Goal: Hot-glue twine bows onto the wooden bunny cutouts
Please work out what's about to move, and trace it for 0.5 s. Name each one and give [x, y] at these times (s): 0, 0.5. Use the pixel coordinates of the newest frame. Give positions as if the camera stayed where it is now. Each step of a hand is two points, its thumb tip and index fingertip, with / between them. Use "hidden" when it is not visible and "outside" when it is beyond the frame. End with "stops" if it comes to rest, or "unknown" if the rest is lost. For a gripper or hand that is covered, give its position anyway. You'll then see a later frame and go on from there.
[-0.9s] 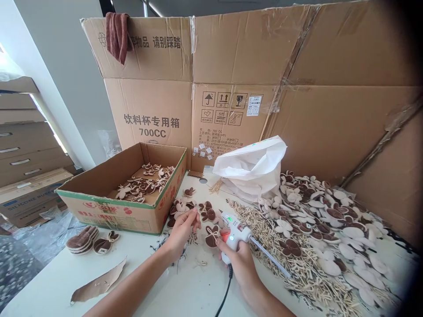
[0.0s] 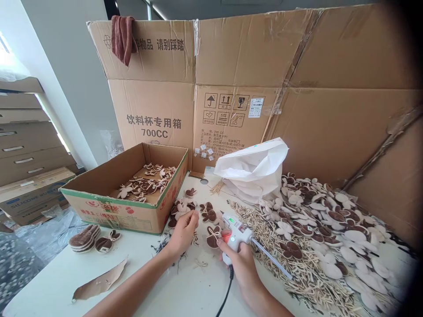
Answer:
left hand: [198, 210]/[193, 224] [201, 210]/[202, 215]

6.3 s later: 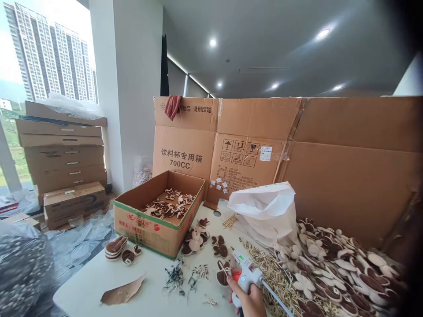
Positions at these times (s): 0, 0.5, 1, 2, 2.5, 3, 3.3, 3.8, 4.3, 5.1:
white hot glue gun: [247, 276] [245, 280] [248, 283] [249, 267] [240, 269] [235, 272] stops
brown bunny cutout with twine bow: [223, 274] [222, 277] [224, 273] [221, 258] [208, 240] stops
right hand: [227, 271]/[232, 272] [224, 280]/[232, 278] [228, 278]/[235, 283] [231, 262]/[233, 261] [230, 264]/[229, 276] [223, 268]/[225, 283] [222, 267]/[224, 283] [222, 268]/[225, 282] [223, 266]/[225, 280] [223, 267]/[226, 286]

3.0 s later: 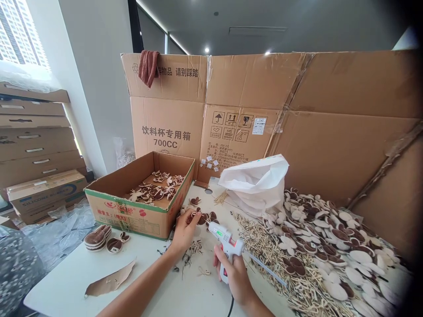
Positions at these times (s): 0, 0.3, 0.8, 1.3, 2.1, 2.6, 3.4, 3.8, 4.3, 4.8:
white hot glue gun: [229, 246] [229, 244] [229, 246] [230, 245] [230, 246] [229, 246] [238, 242] [238, 242] [244, 244] [243, 243]
brown bunny cutout with twine bow: [200, 218] [200, 218] [201, 219] [201, 220] [200, 219] [200, 218] [213, 252] [215, 250] [221, 242] [221, 243]
left hand: [199, 212]/[195, 223] [200, 213]/[196, 223] [199, 212]/[195, 223] [200, 214]/[195, 224] [199, 212]/[196, 223] [199, 212]/[196, 223] [218, 246]/[212, 241] [218, 242]/[214, 240] [211, 222]/[204, 238] [218, 237]/[214, 246]
right hand: [217, 244]/[219, 256] [216, 243]/[219, 256] [216, 243]/[219, 254] [217, 242]/[219, 254] [217, 243]/[220, 259] [216, 245]/[219, 256] [226, 236]/[223, 245] [226, 237]/[223, 242] [232, 234]/[229, 243] [233, 233]/[228, 244]

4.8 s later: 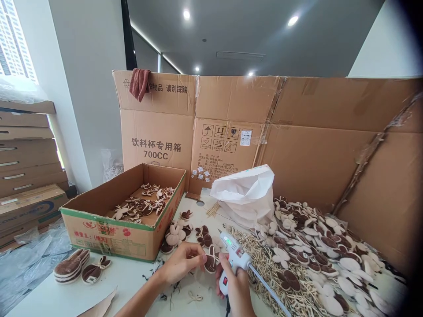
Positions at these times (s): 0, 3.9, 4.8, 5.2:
left hand: [209, 255]/[205, 265] [191, 265]/[195, 263] [207, 248]/[207, 252] [207, 252]/[206, 247]

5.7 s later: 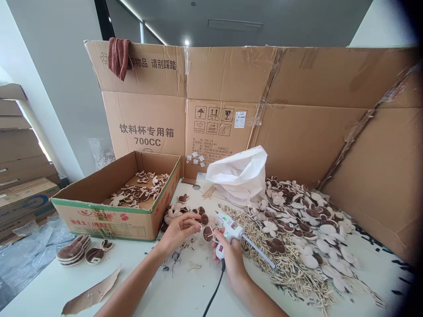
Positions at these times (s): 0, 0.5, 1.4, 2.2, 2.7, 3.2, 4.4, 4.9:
left hand: [202, 224]/[202, 219] [200, 222]/[200, 223] [194, 223]/[200, 226] [202, 227]/[203, 228] [206, 241]/[206, 240] [207, 237]/[207, 237] [205, 231]/[206, 238] [207, 230]/[204, 240]

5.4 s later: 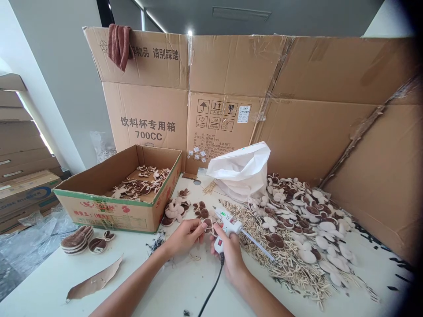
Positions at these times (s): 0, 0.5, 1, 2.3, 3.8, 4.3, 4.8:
left hand: [207, 223]/[203, 238] [206, 222]/[203, 234] [204, 219]/[202, 234] [198, 218]/[194, 227] [200, 213]/[193, 225] [207, 222]/[200, 226] [206, 222]/[202, 225]

